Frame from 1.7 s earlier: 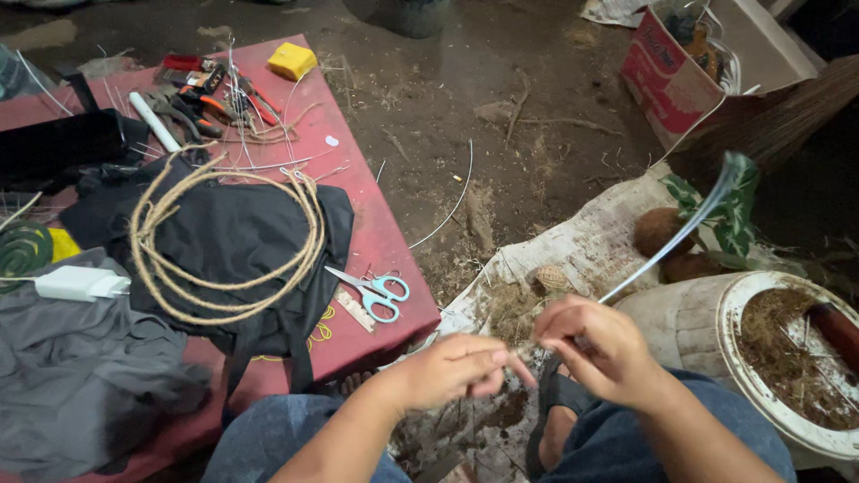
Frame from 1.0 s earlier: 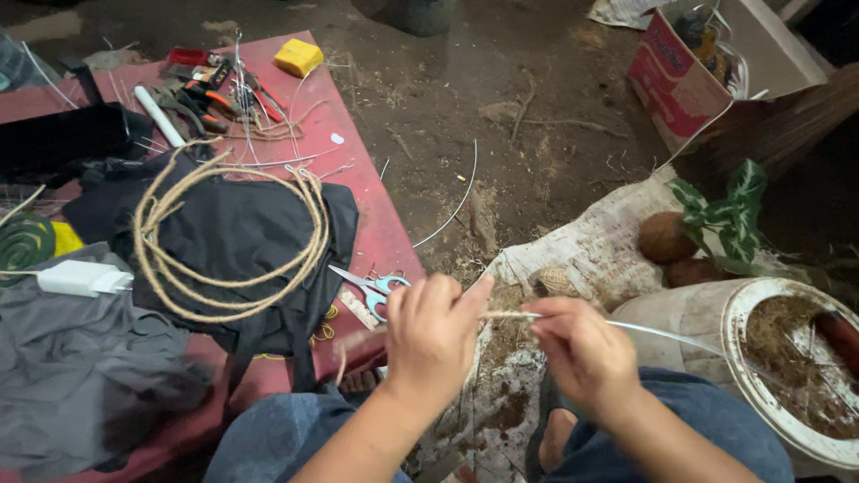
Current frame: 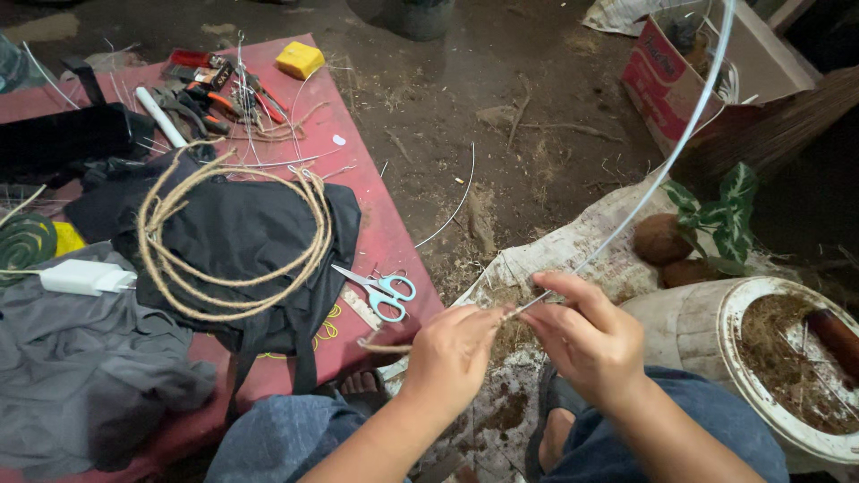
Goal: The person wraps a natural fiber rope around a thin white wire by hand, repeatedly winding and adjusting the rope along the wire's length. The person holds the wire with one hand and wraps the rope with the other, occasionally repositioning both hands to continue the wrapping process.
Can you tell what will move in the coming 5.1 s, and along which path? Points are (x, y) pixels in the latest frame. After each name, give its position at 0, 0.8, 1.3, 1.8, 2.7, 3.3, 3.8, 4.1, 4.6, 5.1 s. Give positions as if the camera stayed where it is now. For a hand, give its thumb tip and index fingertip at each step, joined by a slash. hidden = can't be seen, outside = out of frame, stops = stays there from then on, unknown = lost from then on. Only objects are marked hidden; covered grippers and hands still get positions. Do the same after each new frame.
thin white wire: (597, 252) (617, 273) (607, 269) (612, 286) (594, 273) (598, 308) (618, 320) (538, 336) (528, 339) (528, 359)
natural fiber rope strand: (511, 314) (518, 305) (521, 326) (511, 309) (509, 307) (503, 328) (521, 338) (519, 337) (514, 339) (523, 358)
left hand: (493, 334)/(505, 309) (495, 320)/(496, 310) (505, 338)/(525, 359) (488, 327)/(492, 313) (491, 321)/(485, 320) (498, 340)/(495, 330) (516, 345)/(529, 323) (511, 346)/(505, 336) (511, 347)/(504, 337) (509, 364)/(514, 354)
right hand: (527, 314)/(536, 307) (540, 306)/(549, 303) (541, 320)/(549, 313) (536, 314)/(545, 309) (533, 311)/(538, 301) (523, 336)/(512, 326) (525, 339)/(537, 331) (535, 350)/(532, 317) (541, 349)/(549, 340) (545, 375)/(542, 363)

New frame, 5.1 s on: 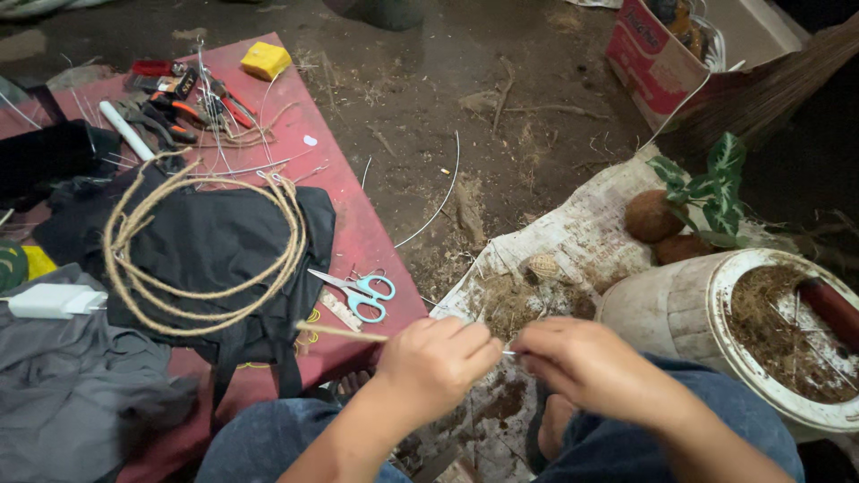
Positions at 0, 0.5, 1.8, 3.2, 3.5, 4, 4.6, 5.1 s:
thin white wire: (509, 353) (505, 355) (543, 303) (544, 319) (505, 339) (510, 343) (502, 336) (533, 283)
natural fiber rope strand: (503, 353) (495, 354) (484, 344) (493, 347) (500, 337) (498, 336) (492, 336) (482, 324)
left hand: (488, 360)/(493, 350) (482, 369)/(485, 354) (470, 338)/(472, 306) (481, 345)/(497, 324) (486, 356)/(491, 343) (492, 355)/(486, 353) (484, 348)/(479, 342) (467, 322)/(463, 319)
right hand: (527, 368)/(524, 356) (513, 362)/(541, 361) (488, 368)/(498, 369) (500, 379)/(502, 366) (513, 334)/(523, 326) (506, 326)/(511, 316) (518, 325)/(511, 312) (484, 352)/(486, 332)

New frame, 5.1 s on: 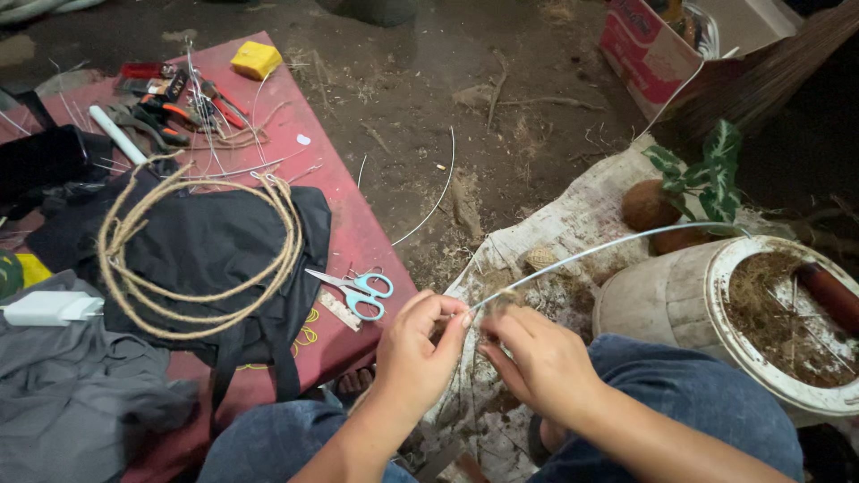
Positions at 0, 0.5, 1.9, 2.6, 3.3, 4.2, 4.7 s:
thin white wire: (530, 278) (506, 282) (516, 289) (502, 343) (498, 339) (513, 320) (493, 318)
natural fiber rope strand: (481, 319) (490, 353) (469, 324) (492, 331) (491, 331) (501, 322) (487, 320)
left hand: (465, 318)/(462, 316) (450, 313)/(445, 311) (454, 323)/(454, 317) (477, 355)/(479, 345) (482, 339)/(472, 342) (474, 343)/(481, 324) (473, 327)/(474, 323)
right hand: (483, 347)/(485, 328) (508, 399)/(525, 392) (516, 358)/(491, 322) (504, 319)/(505, 310) (505, 318)/(515, 315) (526, 322)/(536, 321) (512, 312)/(510, 305)

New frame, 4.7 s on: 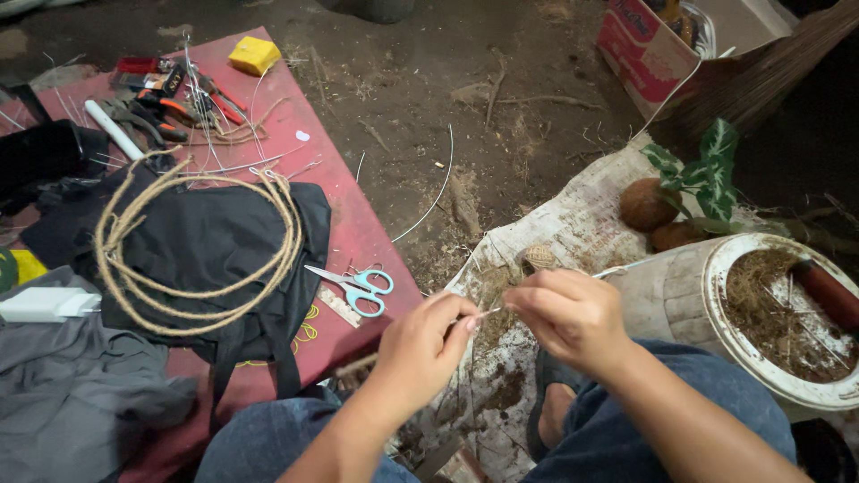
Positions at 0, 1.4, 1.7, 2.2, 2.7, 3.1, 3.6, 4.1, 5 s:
thin white wire: (494, 311) (597, 305) (585, 273) (570, 250) (559, 256) (558, 244) (541, 268) (543, 280) (506, 257)
natural fiber rope strand: (487, 314) (484, 297) (485, 308) (491, 301) (486, 296) (495, 287) (484, 306) (486, 319) (499, 301)
left hand: (474, 320)/(475, 317) (465, 297)/(474, 285) (483, 331)/(472, 320) (475, 317)/(471, 312) (480, 317)/(471, 303) (471, 310)/(472, 301) (470, 315)/(478, 299) (463, 321)/(489, 292) (392, 312)/(411, 288)
right hand: (512, 306)/(511, 299) (499, 314)/(498, 302) (506, 310)/(506, 303) (510, 296)/(509, 283) (510, 293)/(511, 282) (525, 283)/(524, 273) (501, 332)/(495, 323) (509, 345)/(499, 332) (600, 251)/(601, 210)

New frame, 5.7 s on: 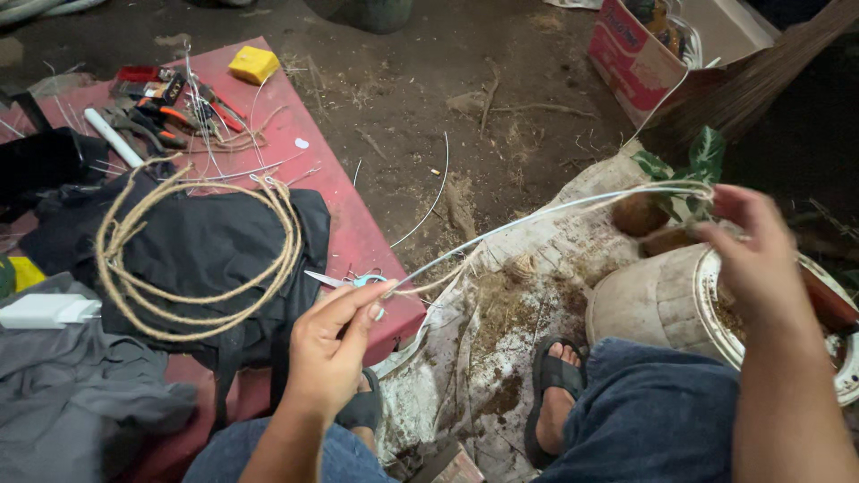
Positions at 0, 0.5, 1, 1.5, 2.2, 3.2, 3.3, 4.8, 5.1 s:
thin white wire: (483, 237) (479, 255) (455, 220) (464, 226) (438, 260) (529, 281) (528, 283) (554, 278) (538, 269)
natural fiber rope strand: (537, 221) (601, 226) (524, 217) (450, 234) (526, 250) (476, 317) (480, 306) (470, 319) (473, 313)
small ball of twine: (525, 266) (503, 267) (488, 264) stops
left hand: (376, 309)/(388, 285) (371, 313)/(386, 293) (344, 300)/(355, 279) (347, 307)/(358, 286) (351, 315)/(365, 294) (447, 324)/(462, 305) (453, 329)/(471, 305) (457, 335)/(455, 342) (456, 329)/(462, 317)
right hand: (703, 220)/(710, 201) (704, 197)/(690, 208) (642, 294)/(644, 292) (563, 265)/(571, 191) (688, 231)/(675, 231) (487, 332)/(488, 324) (506, 314)/(503, 304) (488, 317)/(492, 309) (488, 311)/(492, 305)

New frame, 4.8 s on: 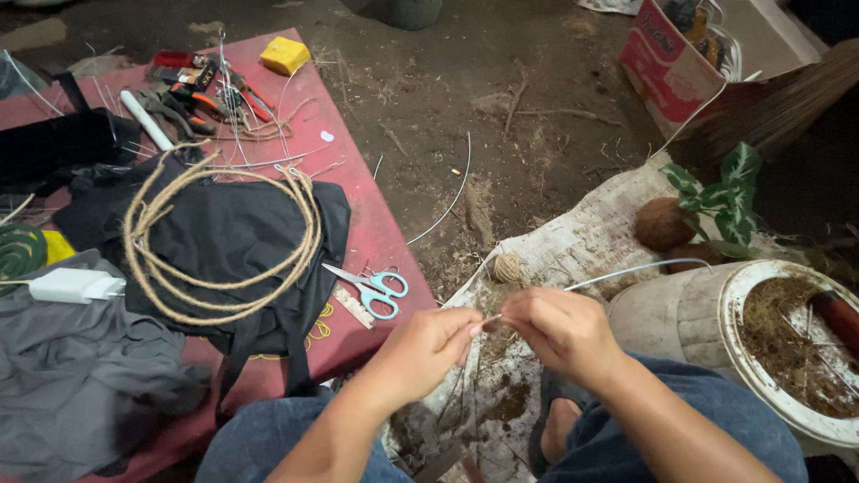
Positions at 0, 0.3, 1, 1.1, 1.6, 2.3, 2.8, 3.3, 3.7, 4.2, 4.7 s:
thin white wire: (577, 286) (562, 275) (567, 260) (575, 259) (561, 246) (580, 254) (595, 274) (592, 267) (596, 275) (595, 271) (614, 290)
natural fiber rope strand: (489, 321) (493, 314) (487, 281) (486, 279) (486, 283) (498, 287) (494, 292) (494, 291) (502, 299) (503, 297) (514, 329)
left hand: (474, 336)/(471, 342) (474, 330)/(480, 317) (461, 286)/(480, 253) (469, 294)/(474, 252) (470, 296)/(468, 294) (480, 296)/(472, 305) (476, 298)/(474, 294) (474, 298)/(465, 310) (485, 308)/(482, 307) (474, 299)/(480, 284) (497, 338)/(505, 350)
right hand: (508, 320)/(513, 312) (508, 314)/(513, 308) (501, 282)/(506, 279) (499, 278)/(507, 276) (507, 279)/(510, 269) (518, 285)/(520, 281) (515, 294)/(517, 287) (516, 290)/(520, 285) (521, 299)/(521, 291) (530, 301)/(532, 291) (542, 332)/(543, 324)

